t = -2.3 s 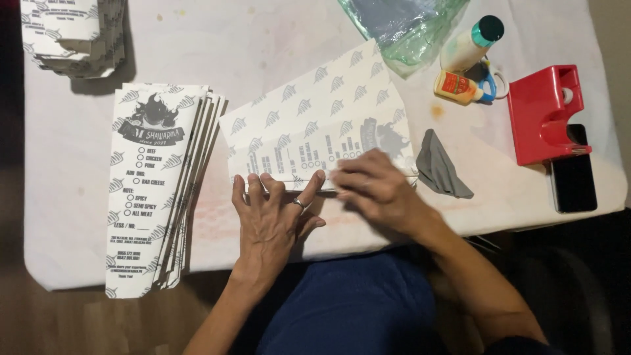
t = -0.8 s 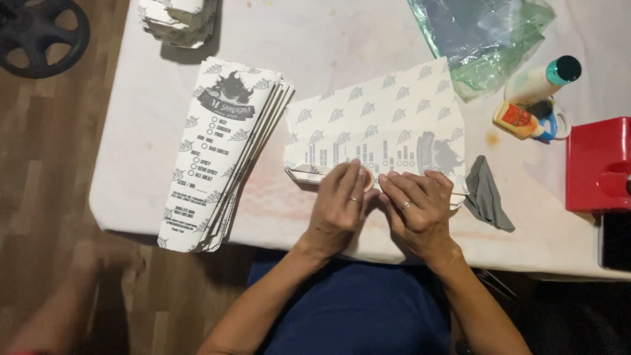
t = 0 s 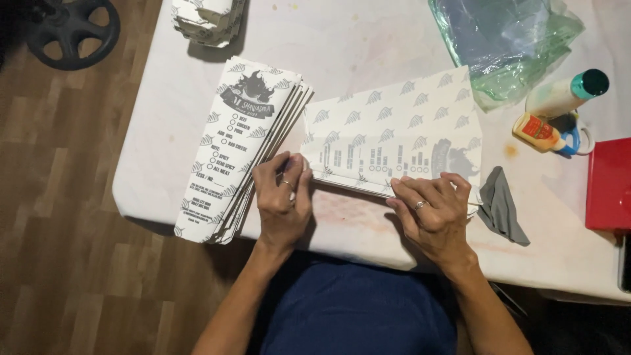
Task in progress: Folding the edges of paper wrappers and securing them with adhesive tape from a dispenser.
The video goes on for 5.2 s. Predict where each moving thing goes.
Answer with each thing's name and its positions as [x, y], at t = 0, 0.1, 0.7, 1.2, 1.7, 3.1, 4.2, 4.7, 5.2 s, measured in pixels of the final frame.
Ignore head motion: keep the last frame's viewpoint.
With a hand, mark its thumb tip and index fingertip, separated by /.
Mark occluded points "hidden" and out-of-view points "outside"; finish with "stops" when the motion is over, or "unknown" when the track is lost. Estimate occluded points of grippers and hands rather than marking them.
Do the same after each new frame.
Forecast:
small round cream cap with red center: [331, 181] [324, 181] [288, 179] stops
printed white shawarma paper wrapper: [396, 143] [396, 144] [394, 141] [391, 137] [390, 145] [392, 159] [395, 162] stops
left hand: [309, 169]/[300, 158] [301, 173]/[291, 162] [363, 207]/[367, 194] [382, 206]/[377, 169] [383, 204]/[375, 171] [340, 165]/[348, 161] [354, 166]/[360, 163] [365, 169]/[367, 166] [369, 179]/[370, 176]
right hand: [388, 196]/[392, 183] [389, 194]/[393, 183] [391, 183]/[394, 182] [389, 162]/[396, 160] [393, 85]/[400, 83] [385, 175]/[387, 178] [424, 183]/[431, 180] [449, 193]/[449, 196] [448, 194]/[447, 195]

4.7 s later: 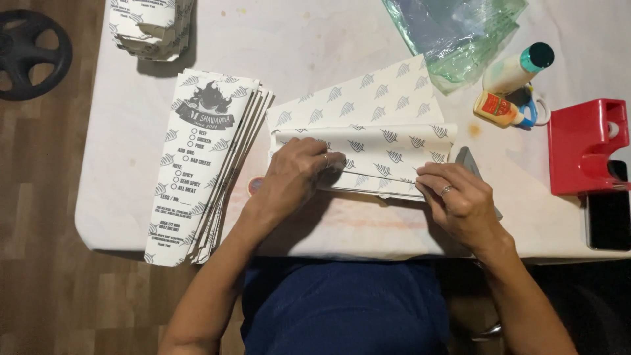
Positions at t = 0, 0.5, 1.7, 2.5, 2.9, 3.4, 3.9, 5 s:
small round cream cap with red center: [257, 185] [257, 185] hidden hidden hidden hidden hidden [486, 145]
printed white shawarma paper wrapper: [363, 158] [362, 158] [355, 153] [351, 156] [349, 158] [360, 155] [364, 146] [378, 153]
left hand: [334, 167]/[336, 164] [340, 176]/[341, 173] [368, 201]/[326, 159] [375, 212]/[369, 181] [375, 213]/[376, 169] [377, 210]/[375, 167] [375, 213]/[368, 187] [341, 158]/[352, 152]
right hand: [417, 181]/[418, 183] [417, 181]/[417, 182] [298, 178]/[291, 158] [320, 145]/[308, 140] [366, 134]/[358, 132] [413, 131]/[408, 123] [262, 150]/[259, 150] [476, 153]/[485, 134]

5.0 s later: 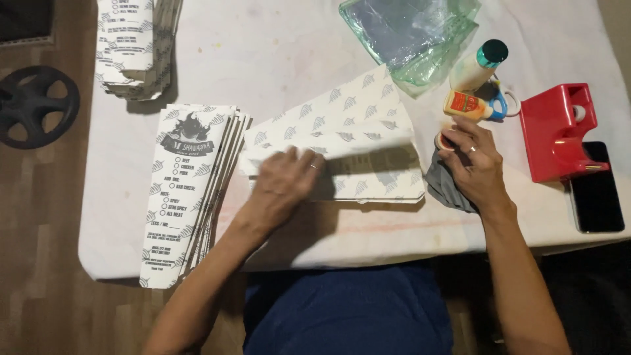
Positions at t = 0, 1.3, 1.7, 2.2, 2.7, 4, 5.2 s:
printed white shawarma paper wrapper: [335, 160] [174, 187] stops
printed white shawarma paper wrapper: [340, 113] [340, 113] [337, 143] [336, 143] [335, 142] [338, 142] [341, 143]
left hand: [310, 168]/[319, 161] [236, 194]/[198, 177] [306, 194]/[306, 186] [307, 193]/[303, 184] [308, 191]/[302, 183] [278, 191]/[276, 191] [267, 179]/[256, 189]
right hand: [440, 149]/[446, 129] [373, 193]/[373, 184] [370, 189]/[371, 188] [371, 189]/[371, 188] [365, 196]/[370, 188] [321, 191]/[326, 191] [315, 181]/[320, 177]

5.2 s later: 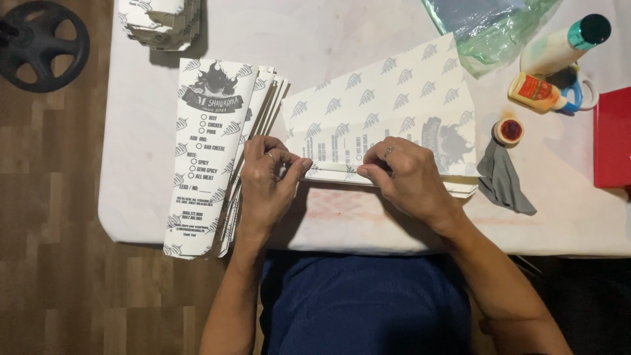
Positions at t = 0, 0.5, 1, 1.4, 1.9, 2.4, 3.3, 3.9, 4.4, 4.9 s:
small round cream cap with red center: [509, 131] [509, 131] [509, 131] [509, 131] [509, 131] [509, 131] hidden hidden hidden [348, 172]
left hand: [308, 157]/[295, 167] [326, 172]/[329, 167] [359, 205]/[365, 170] [373, 214]/[369, 169] [373, 218]/[375, 169] [374, 218]/[376, 168] [371, 212]/[374, 167] [370, 213]/[372, 166] [371, 212]/[367, 166] [370, 212]/[335, 155]
right hand: [361, 165]/[367, 161] [365, 165]/[375, 161] [395, 169]/[400, 167] [396, 169]/[407, 164] [416, 169]/[430, 171] [490, 157]/[501, 160] [457, 192]/[462, 175] [489, 178]/[498, 165] [375, 188]/[376, 169] [337, 186]/[338, 150]

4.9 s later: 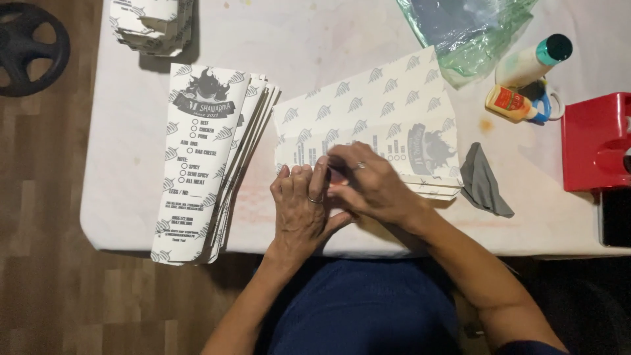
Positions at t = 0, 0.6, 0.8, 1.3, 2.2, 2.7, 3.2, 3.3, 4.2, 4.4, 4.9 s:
small round cream cap with red center: [336, 177] hidden hidden hidden [264, 185] stops
printed white shawarma paper wrapper: [372, 129] [377, 133] [375, 134] [373, 134] [371, 134] [369, 129] [365, 133] [365, 134] [368, 150] stops
left hand: [358, 215]/[323, 159] [381, 188]/[373, 174] [323, 172]/[315, 158] [320, 172]/[312, 161] [332, 194]/[332, 182] [363, 199]/[354, 165] [365, 194]/[353, 164] [364, 194]/[352, 164] [327, 169]/[329, 159] [319, 159]/[325, 155] [320, 158]/[326, 157]
right hand: [326, 190]/[326, 155] [377, 191]/[380, 187] [376, 187]/[379, 184] [374, 189]/[377, 186] [376, 178]/[377, 177] [372, 169]/[373, 168] [365, 62]/[366, 68] [366, 63]/[370, 67] [362, 165]/[367, 167] [362, 166]/[367, 167] [416, 177]/[416, 179]

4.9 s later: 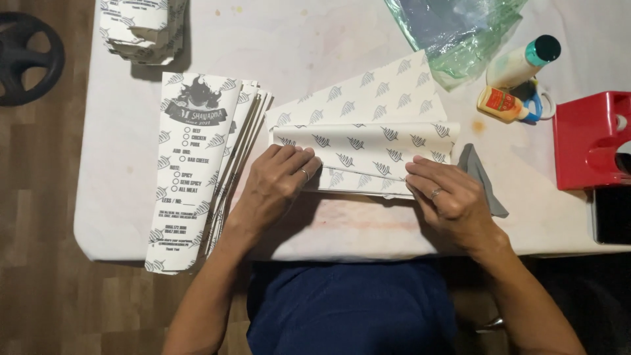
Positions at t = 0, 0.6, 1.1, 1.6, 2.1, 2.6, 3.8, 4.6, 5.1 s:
left hand: [312, 163]/[317, 162] [321, 164]/[327, 162] [331, 167]/[332, 166] [338, 177]/[339, 175] [354, 195]/[361, 170] [363, 206]/[353, 188] [379, 218]/[369, 175] [378, 216]/[368, 177] [342, 180]/[355, 163]
right hand: [407, 180]/[407, 182] [406, 178]/[410, 179] [415, 181]/[415, 179] [424, 186]/[418, 178] [328, 185]/[312, 177] [314, 156]/[304, 144] [289, 142]/[284, 137] [280, 153]/[276, 148] [477, 142]/[481, 134]

